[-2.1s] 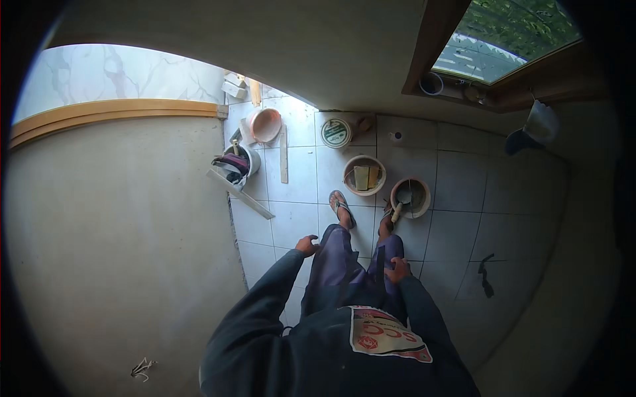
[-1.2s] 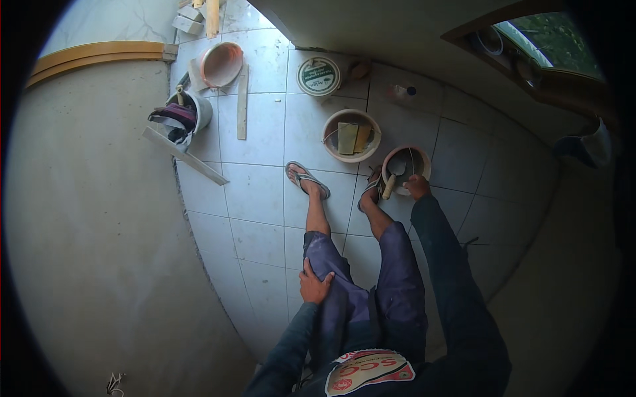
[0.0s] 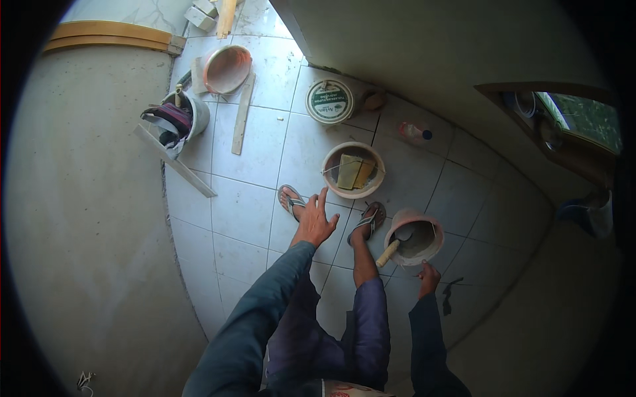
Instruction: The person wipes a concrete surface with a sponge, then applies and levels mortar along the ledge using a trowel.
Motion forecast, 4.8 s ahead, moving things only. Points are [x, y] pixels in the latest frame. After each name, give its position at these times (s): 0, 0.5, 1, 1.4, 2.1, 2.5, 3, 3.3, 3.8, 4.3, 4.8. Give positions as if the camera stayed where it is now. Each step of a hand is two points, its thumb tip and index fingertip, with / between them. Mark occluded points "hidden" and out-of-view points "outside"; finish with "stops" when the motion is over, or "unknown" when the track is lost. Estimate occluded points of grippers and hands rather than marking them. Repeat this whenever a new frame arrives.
pink mortar bucket: [414, 238] [425, 275] [345, 208] [170, 38] outside outside outside outside outside outside outside
pale water bucket: [354, 170] [344, 173] [220, 222] [178, 234] [205, 170] [165, 176] [148, 153] [148, 155] [148, 151] [143, 139] [168, 193]
orange-yellow sponge: [365, 174] [359, 177] [227, 213] [179, 220] [174, 185] [172, 163] [154, 146] [153, 149] [148, 145] [144, 132] [166, 183]
left hand: [336, 217]/[324, 187] [343, 198]/[344, 193] [237, 229]/[229, 236] [182, 235]/[182, 236] [205, 180]/[207, 189] [167, 178]/[166, 189] [136, 190]/[126, 207] [134, 191]/[126, 198] [140, 167]/[135, 178] [137, 158]/[134, 168] [158, 196]/[160, 201]
right hand: [425, 260]/[422, 266] [434, 298]/[435, 295] [379, 211]/[377, 236] [180, 3]/[185, 11] unknown

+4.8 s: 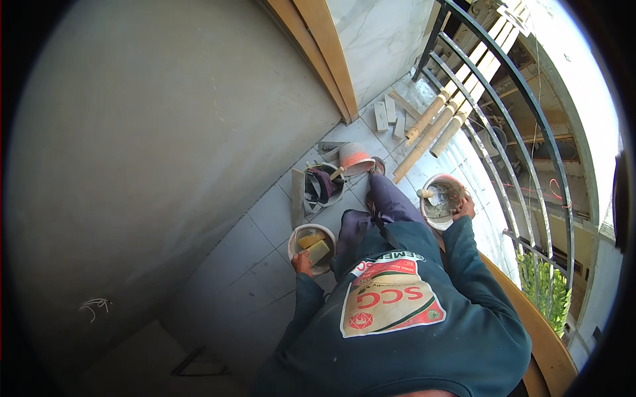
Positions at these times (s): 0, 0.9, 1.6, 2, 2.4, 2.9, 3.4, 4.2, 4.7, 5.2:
pink mortar bucket: [443, 201] [473, 193] [468, 224] [473, 231] [475, 225] [468, 225] [465, 234] [491, 231] [585, 228] [606, 137]
pale water bucket: [312, 249] [336, 184] [408, 98] [478, 42] [512, 18] [513, 30] [468, 74] [477, 72] stops
orange-yellow sponge: [310, 239] [336, 174] [412, 87] [483, 38] [514, 17] [514, 28] [474, 77] [481, 70] stops
left hand: [307, 249]/[304, 250] [331, 182]/[326, 183] [398, 79]/[390, 83] outside/[470, 2] unknown
right hand: [467, 194]/[461, 194] [497, 193]/[491, 195] [479, 218]/[473, 219] [485, 232]/[479, 233] [485, 236]/[480, 237] [479, 239]/[473, 240] [476, 258]/[468, 257] [508, 260]/[503, 260] [610, 228]/[605, 219] unknown

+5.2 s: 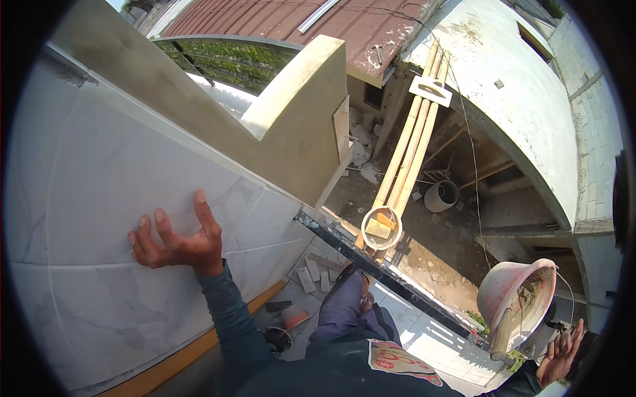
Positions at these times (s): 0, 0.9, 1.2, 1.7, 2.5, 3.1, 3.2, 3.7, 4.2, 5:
pink mortar bucket: [517, 306] [531, 246] [496, 265] [482, 233] [452, 182] [502, 178] [518, 186] [525, 207] [450, 165] [417, 128]
left hand: [195, 193]/[159, 207] [190, 205]/[157, 212] [181, 205]/[148, 213] [166, 150]/[136, 151] [191, 205]/[149, 210] [199, 220]/[165, 222] [200, 221]/[166, 222] [206, 218]/[174, 223] [287, 117]/[264, 89] [236, 94]/[241, 117]

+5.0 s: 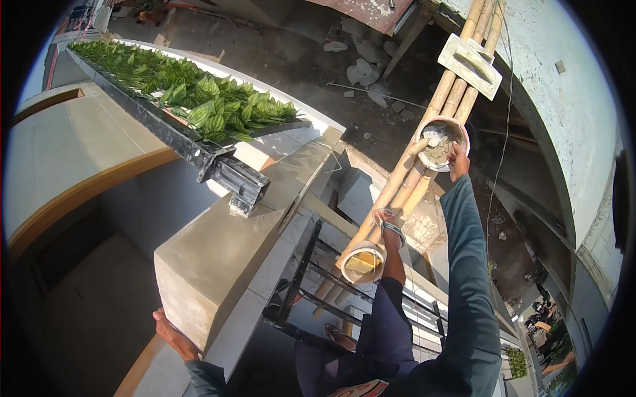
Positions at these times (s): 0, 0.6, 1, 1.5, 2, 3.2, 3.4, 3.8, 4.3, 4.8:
pink mortar bucket: [442, 144] [442, 138] [442, 138] [442, 138] [442, 138] [444, 134] [454, 120] [452, 112] [437, 156] [437, 156]
left hand: [153, 314]/[173, 308] [160, 314]/[181, 315] [165, 305]/[182, 310] [171, 300]/[187, 303] [170, 304]/[185, 307] unknown
right hand: [453, 141]/[452, 146] [459, 150]/[461, 155] [444, 241]/[448, 240] [402, 213]/[404, 204] [460, 184]/[465, 181] [459, 108]/[461, 116] [463, 90]/[465, 98] [461, 83]/[467, 90] [397, 83]/[394, 74] [362, 201]/[355, 190]

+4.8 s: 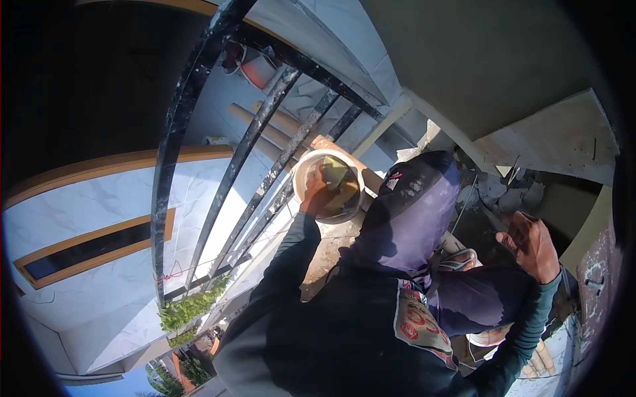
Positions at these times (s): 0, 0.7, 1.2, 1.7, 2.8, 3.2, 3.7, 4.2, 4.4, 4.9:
orange-yellow sponge: [341, 197] [344, 185] [344, 173] hidden hidden hidden [594, 294] [600, 249] [573, 273] [598, 217]
left hand: [336, 189]/[321, 165] [339, 193]/[342, 178] [310, 162]/[321, 154] [537, 234]/[572, 195] [489, 220]/[508, 208] [490, 216]/[505, 205] [482, 214]/[500, 203] [481, 213]/[499, 201] stops
right hand: [500, 236]/[510, 222] [504, 235]/[513, 218] [498, 232]/[506, 209] [538, 272]/[588, 210] unknown

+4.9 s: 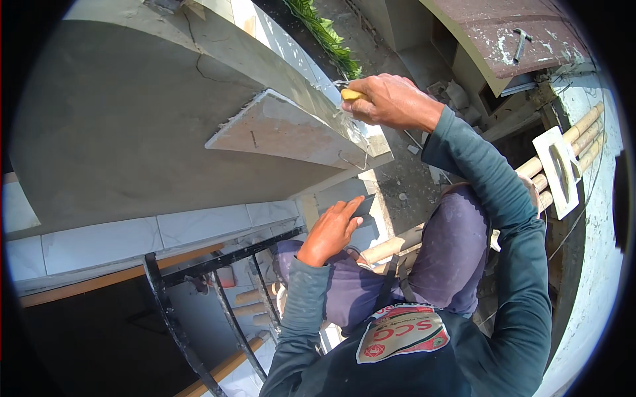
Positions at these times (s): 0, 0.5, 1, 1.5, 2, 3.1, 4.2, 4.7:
orange-yellow sponge: [354, 95] [468, 122] outside hidden hidden [280, 25] [386, 118] [262, 273]
left hand: [359, 220]/[360, 197] [359, 221]/[359, 196] [360, 212]/[361, 189] [364, 213]/[365, 191] [365, 216]/[364, 193] [362, 220]/[362, 195] [350, 202]/[343, 176] [253, 272]/[252, 258]
right hand: [347, 108]/[366, 102] [455, 128]/[475, 126] outside outside unknown

